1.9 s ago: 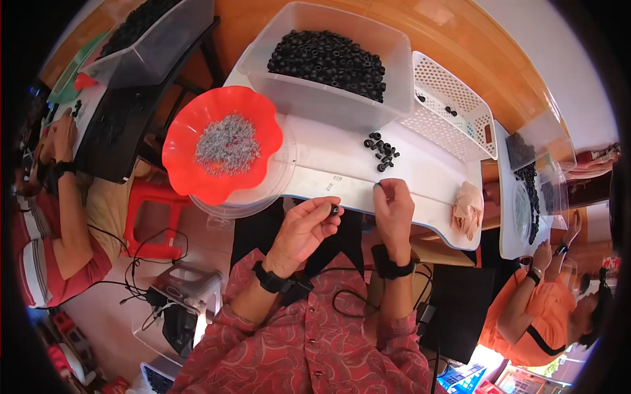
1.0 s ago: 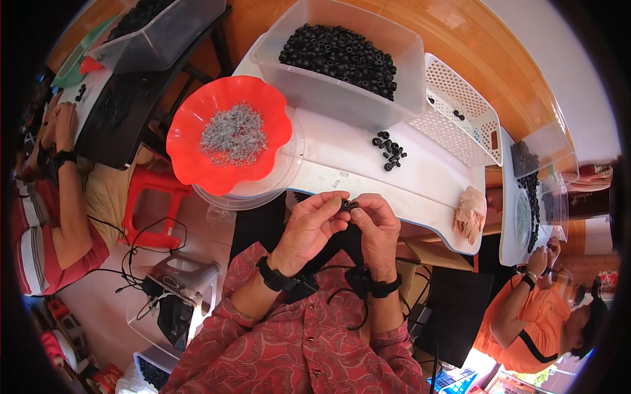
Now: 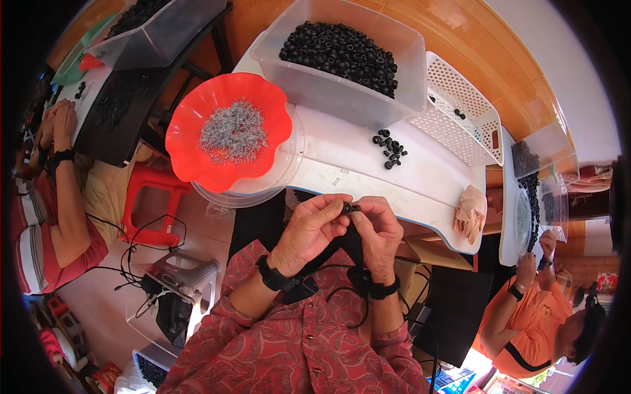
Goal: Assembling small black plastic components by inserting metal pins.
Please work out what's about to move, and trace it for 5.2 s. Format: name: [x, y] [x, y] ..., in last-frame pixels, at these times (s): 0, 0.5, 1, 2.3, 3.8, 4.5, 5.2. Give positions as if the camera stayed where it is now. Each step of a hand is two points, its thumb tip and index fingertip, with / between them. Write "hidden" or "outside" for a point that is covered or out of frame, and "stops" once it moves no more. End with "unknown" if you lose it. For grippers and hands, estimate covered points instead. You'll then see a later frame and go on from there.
black plastic cap: [347, 207] [346, 207] hidden [343, 217] [347, 221] [343, 212] [343, 212]
right hand: [355, 215]/[359, 207] [354, 214]/[357, 206] [357, 219]/[362, 210] [347, 226]/[350, 219] [346, 229]/[354, 215] [342, 230]/[346, 205] [339, 226]/[343, 202]

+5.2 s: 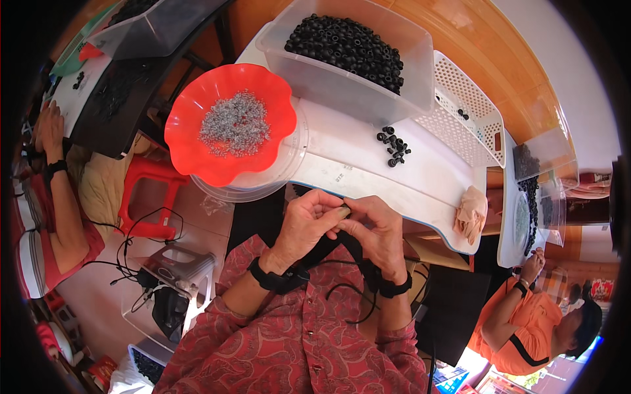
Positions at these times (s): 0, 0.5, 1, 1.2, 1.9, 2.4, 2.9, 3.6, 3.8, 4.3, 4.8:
left hand: [342, 209]/[341, 205] [342, 210]/[345, 212] [343, 209]/[343, 209] [342, 208]/[344, 206] [343, 213]/[345, 213] [338, 212]/[335, 205] [345, 241]/[353, 193] [344, 236]/[350, 198] [339, 211]/[345, 191] [332, 209]/[339, 194] [334, 222]/[337, 191]
right hand: [342, 223]/[347, 200] [346, 228]/[350, 206] [345, 225]/[349, 206] [347, 222]/[352, 217] [345, 231]/[355, 219] [339, 232]/[344, 212] [338, 227]/[346, 210] [340, 221]/[344, 212] [349, 217]/[355, 204] [337, 224]/[346, 202] [337, 226]/[344, 203]

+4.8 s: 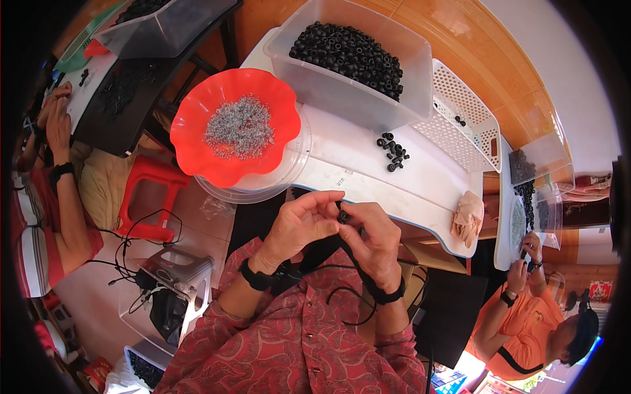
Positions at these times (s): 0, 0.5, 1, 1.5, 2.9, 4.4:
black plastic cap: [343, 217] [340, 223] [354, 205] [463, 130] hidden hidden
left hand: [336, 223]/[339, 194] [338, 244]/[346, 202] [339, 224]/[343, 189] [336, 209]/[341, 196] [337, 202]/[339, 195] [320, 199]/[329, 193]
right hand: [339, 227]/[346, 205] [332, 231]/[341, 213] [348, 214]/[357, 192] [459, 129]/[455, 125] [343, 207]/[351, 199] [366, 184]/[367, 178]

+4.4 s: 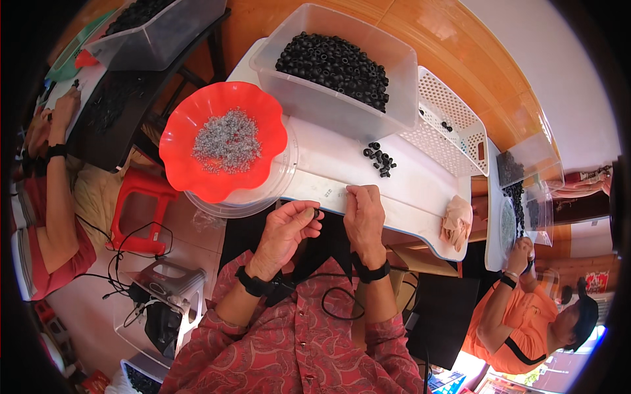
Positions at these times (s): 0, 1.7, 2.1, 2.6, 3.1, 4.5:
black plastic cap: [317, 214] [339, 226] [347, 225] [348, 222] [341, 221] [342, 221]
left hand: [308, 211]/[317, 204] [330, 222]/[342, 216] [340, 221]/[351, 217] [341, 218]/[351, 212] [334, 216]/[346, 211] [337, 220]/[345, 211]
right hand: [353, 194]/[353, 187] [348, 228]/[349, 226] [355, 227]/[358, 226] [386, 197]/[388, 193] [384, 175]/[386, 173] [351, 232]/[352, 223]

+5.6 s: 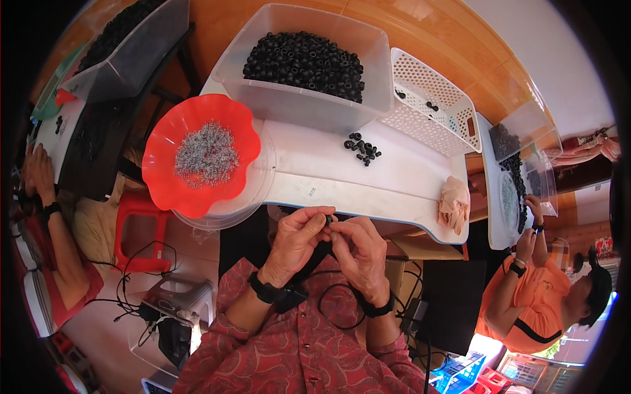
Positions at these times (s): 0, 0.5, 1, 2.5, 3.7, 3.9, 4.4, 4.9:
black plastic cap: [328, 219] [328, 217] [330, 216] [335, 223] [340, 227] [339, 228] [339, 230] [337, 235]
left hand: [319, 217]/[330, 208] [318, 213]/[329, 207] [318, 214]/[330, 205] [325, 218]/[335, 213] [328, 224]/[336, 220] [329, 225]/[337, 221] stops
right hand: [338, 233]/[335, 224] [339, 232]/[340, 218] [344, 227]/[345, 217] [344, 230]/[347, 221] [347, 235]/[350, 228] [347, 236]/[350, 228] [343, 241]/[346, 232] [340, 245]/[346, 236]

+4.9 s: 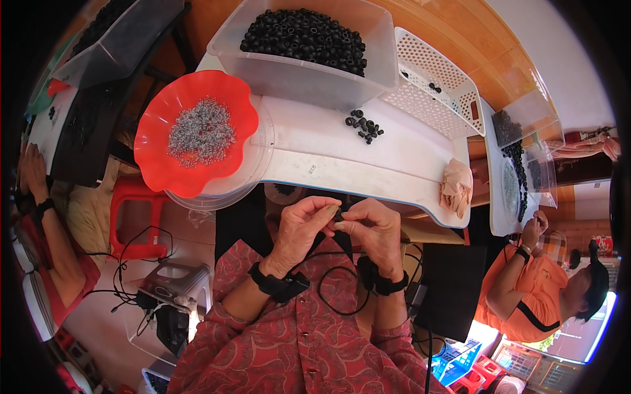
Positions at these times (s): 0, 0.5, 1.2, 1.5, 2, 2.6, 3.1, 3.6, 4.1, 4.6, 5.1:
black plastic cap: [338, 215] [335, 225] [338, 212] [335, 217] [333, 215] [390, 148] hidden hidden hidden hidden hidden
black plastic cap: hidden hidden hidden hidden hidden hidden hidden hidden [365, 123] [323, 181] [316, 186]
left hand: [332, 208]/[338, 203] [333, 214]/[330, 196] [333, 222]/[335, 197] [336, 242]/[343, 198] [334, 241]/[340, 193] [312, 182]/[315, 169] [314, 182]/[314, 167] [315, 185]/[314, 168] [316, 185]/[315, 168] [318, 186]/[320, 173] [305, 186]/[315, 175]
right hand: [340, 225]/[347, 216] [337, 233]/[337, 208] [332, 228]/[335, 206] [330, 228]/[334, 212] [329, 225]/[334, 205] [382, 156]/[386, 140] [434, 90]/[430, 89] [381, 131]/[377, 121] [368, 125]/[370, 122] [328, 186]/[328, 179] [332, 189]/[328, 183]

